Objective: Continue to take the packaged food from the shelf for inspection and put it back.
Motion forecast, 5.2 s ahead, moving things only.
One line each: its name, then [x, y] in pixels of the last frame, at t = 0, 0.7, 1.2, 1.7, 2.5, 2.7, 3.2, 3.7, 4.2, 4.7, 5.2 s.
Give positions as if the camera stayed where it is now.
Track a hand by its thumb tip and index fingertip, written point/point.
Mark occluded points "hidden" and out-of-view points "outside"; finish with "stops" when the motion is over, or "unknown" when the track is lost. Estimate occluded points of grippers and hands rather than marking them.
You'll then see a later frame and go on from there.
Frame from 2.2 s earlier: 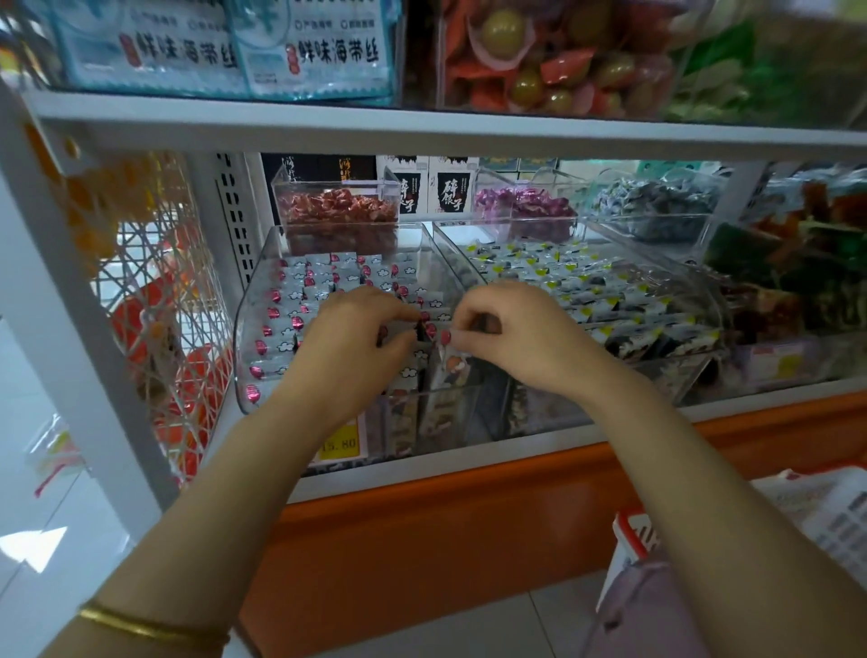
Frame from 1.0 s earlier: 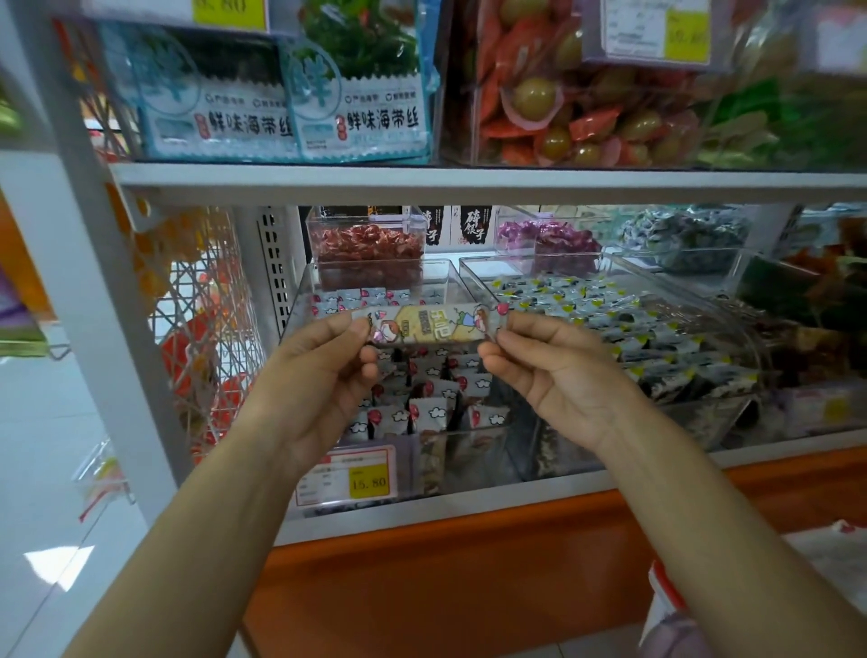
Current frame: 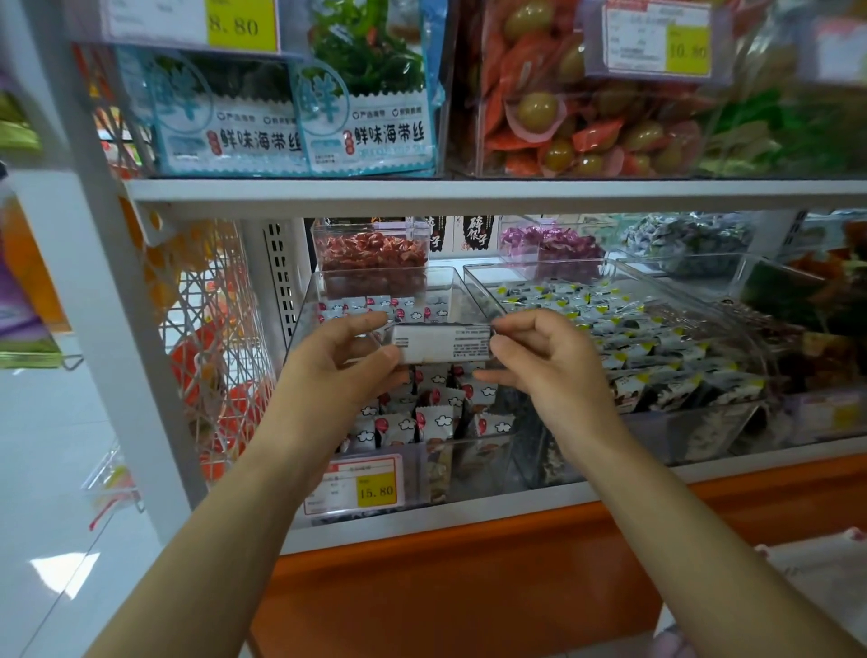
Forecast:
small cartoon-printed snack bar packet: [439, 342] [439, 365] [429, 369] [440, 333] [540, 348] [500, 384] [482, 397] hidden hidden hidden hidden
small cartoon-printed snack bar packet: hidden hidden hidden hidden hidden hidden hidden hidden [471, 388] [482, 363] [503, 340]
left hand: [391, 350]/[391, 312] [413, 352]/[411, 342] [392, 335]/[389, 370] [408, 347]/[424, 341] [462, 394]/[485, 382] [449, 388]/[466, 372] [430, 397]/[449, 401] [427, 400]/[451, 401] [441, 396]/[464, 383] [448, 403]/[446, 380] [446, 382]/[440, 349]
right hand: [493, 338]/[487, 326] [471, 328]/[470, 345] [460, 335]/[459, 350] [475, 342]/[482, 285] [558, 320]/[565, 317] [499, 360]/[510, 344] [456, 404]/[460, 363] [472, 374]/[481, 401] [463, 367]/[468, 366] [503, 305]/[502, 308] [561, 290]/[558, 296]

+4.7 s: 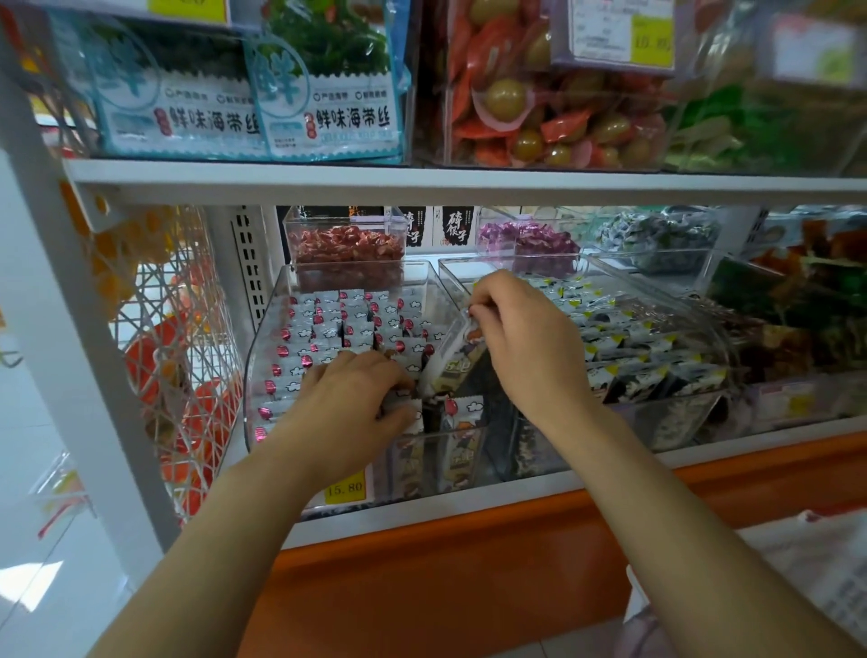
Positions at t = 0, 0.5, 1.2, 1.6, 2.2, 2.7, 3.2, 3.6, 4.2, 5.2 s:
small cartoon-printed snack bar packet: [454, 355] [474, 332] [402, 328] [424, 323] [426, 345] [421, 365] [430, 357] [416, 356] [478, 317] [461, 379]
left hand: [419, 397]/[418, 374] [417, 375]/[411, 342] [326, 316]/[337, 342] [356, 341]/[359, 332] [381, 342]/[386, 305] [389, 330]/[376, 358] [402, 347]/[391, 320] [370, 332]/[380, 310] [392, 330]/[396, 321] [389, 391]/[446, 400]
right hand: [474, 297]/[473, 300] [531, 282]/[528, 287] [475, 341]/[462, 317] [495, 323]/[489, 317] [464, 321]/[461, 321] [453, 326]/[450, 340] [467, 317]/[466, 349] [455, 342]/[453, 360] [518, 294]/[503, 306] [438, 362]/[441, 349]

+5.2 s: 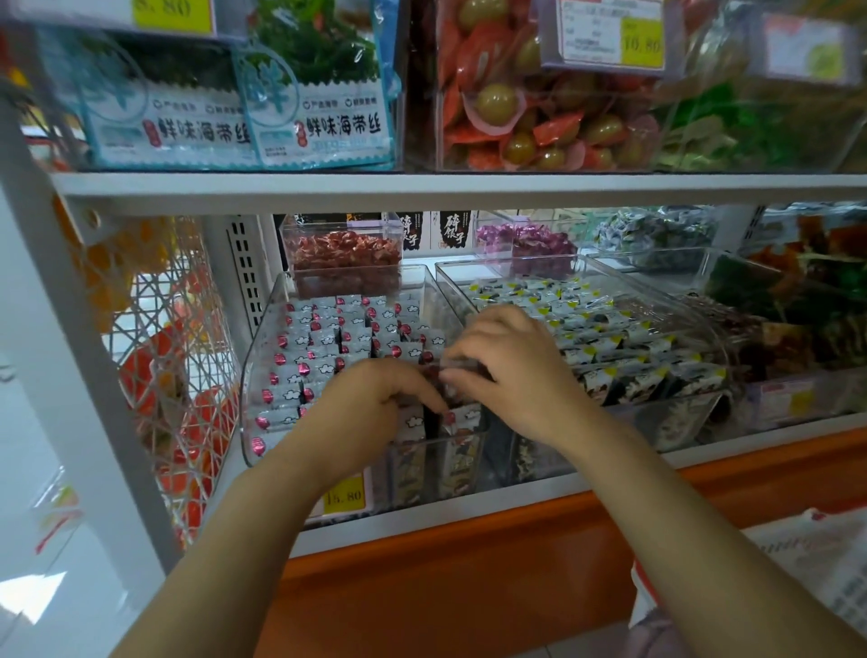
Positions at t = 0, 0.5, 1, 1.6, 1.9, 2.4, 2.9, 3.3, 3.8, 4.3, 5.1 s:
small cartoon-printed snack bar packet: hidden [438, 368] [451, 329] [440, 327] [419, 320] [433, 327] [446, 346] [441, 361] [443, 354] [489, 309] [469, 328]
left hand: [386, 397]/[445, 405] [369, 364]/[409, 369] [360, 348]/[397, 339] [373, 329]/[387, 343] [351, 328]/[348, 341] [370, 326]/[371, 336] [405, 351]/[390, 314] [402, 336]/[402, 360] [425, 359]/[412, 328] [400, 331]/[400, 308] [416, 384]/[456, 381]
right hand: [436, 367]/[438, 354] [435, 353]/[428, 346] [480, 275]/[482, 285] [498, 305]/[489, 312] [484, 327]/[475, 306] [494, 322]/[478, 312] [481, 316]/[476, 331] [471, 323]/[467, 342] [477, 318]/[468, 338] [513, 300]/[514, 308] [463, 304]/[475, 268]

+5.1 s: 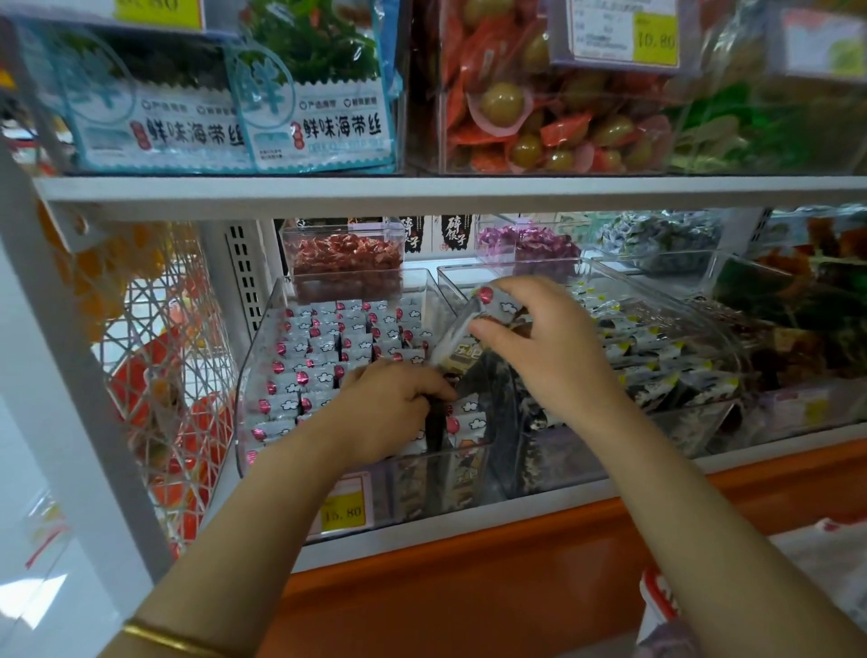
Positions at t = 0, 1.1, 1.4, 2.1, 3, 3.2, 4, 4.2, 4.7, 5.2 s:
small cartoon-printed snack bar packet: hidden [432, 360] [442, 338] [451, 329] [447, 338] [449, 342] [444, 366] [453, 360] [456, 359] [450, 332]
left hand: [418, 393]/[459, 390] [409, 379]/[413, 360] [404, 370]/[410, 341] [389, 329]/[393, 349] [398, 330]/[389, 342] [407, 335]/[400, 315] [412, 330]/[405, 363] [428, 352]/[423, 342] [408, 342]/[425, 334] [406, 319]/[414, 346]
right hand: [467, 311]/[479, 274] [438, 341]/[433, 345] [452, 290]/[450, 294] [500, 318]/[494, 323] [495, 322]/[496, 337] [484, 332]/[481, 320] [477, 333]/[469, 344] [484, 331]/[480, 348] [489, 340]/[479, 353] [461, 343]/[463, 302]

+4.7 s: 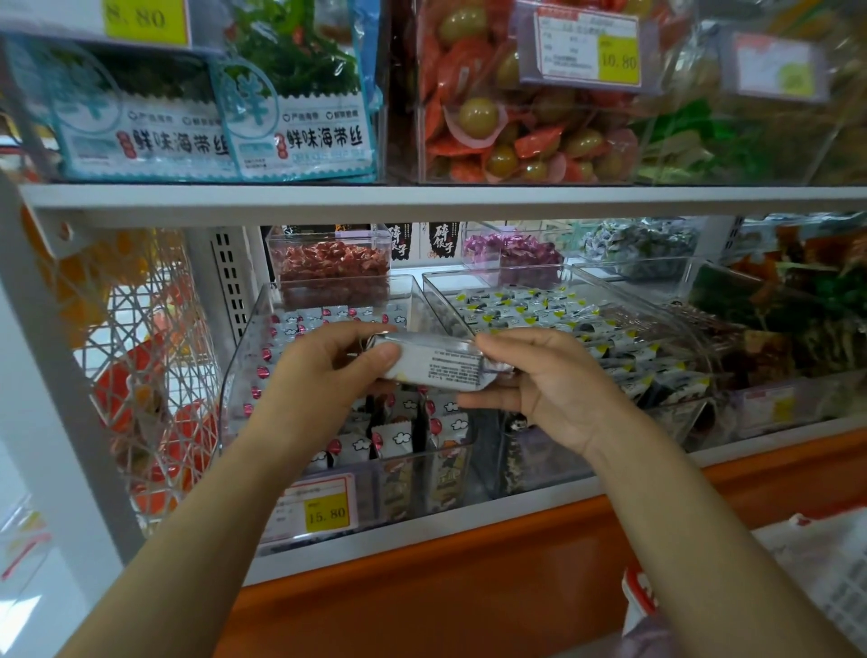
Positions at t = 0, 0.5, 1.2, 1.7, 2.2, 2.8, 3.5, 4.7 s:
small cartoon-printed snack bar packet: [438, 361] [431, 335] [484, 313] [425, 347] hidden hidden hidden hidden
left hand: [391, 344]/[407, 337] [389, 323]/[397, 349] [423, 375]/[432, 362] [403, 385]/[408, 386] [396, 392]/[401, 394] [350, 349]/[367, 337] [347, 323]/[353, 345] [377, 347]/[371, 321]
right hand: [470, 343]/[460, 355] [442, 345]/[444, 305] [487, 301]/[509, 280] [407, 349]/[416, 320] [428, 324]/[405, 330] [433, 285]/[429, 289] [467, 323]/[459, 326] [461, 332]/[451, 321]

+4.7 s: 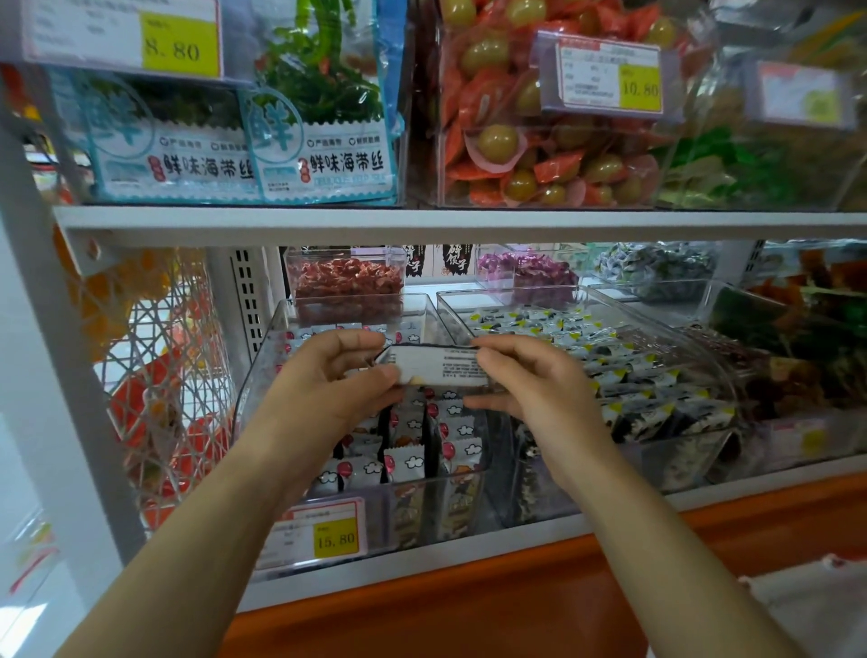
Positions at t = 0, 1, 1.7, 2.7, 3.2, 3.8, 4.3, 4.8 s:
small cartoon-printed snack bar packet: [433, 366] [427, 391] [430, 389] [414, 378] [426, 387] [440, 342] [440, 347] [427, 378]
left hand: [391, 369]/[387, 342] [393, 352]/[402, 380] [379, 375]/[402, 368] [372, 356]/[381, 327] [383, 368]/[395, 335] [378, 331]/[395, 333] [420, 397]/[410, 384] [404, 403]/[398, 373]
right hand: [477, 355]/[467, 343] [464, 352]/[458, 378] [471, 346]/[463, 363] [461, 370]/[452, 368] [467, 379]/[475, 380] [481, 329]/[481, 310] [429, 325]/[441, 297] [443, 359]/[423, 364]

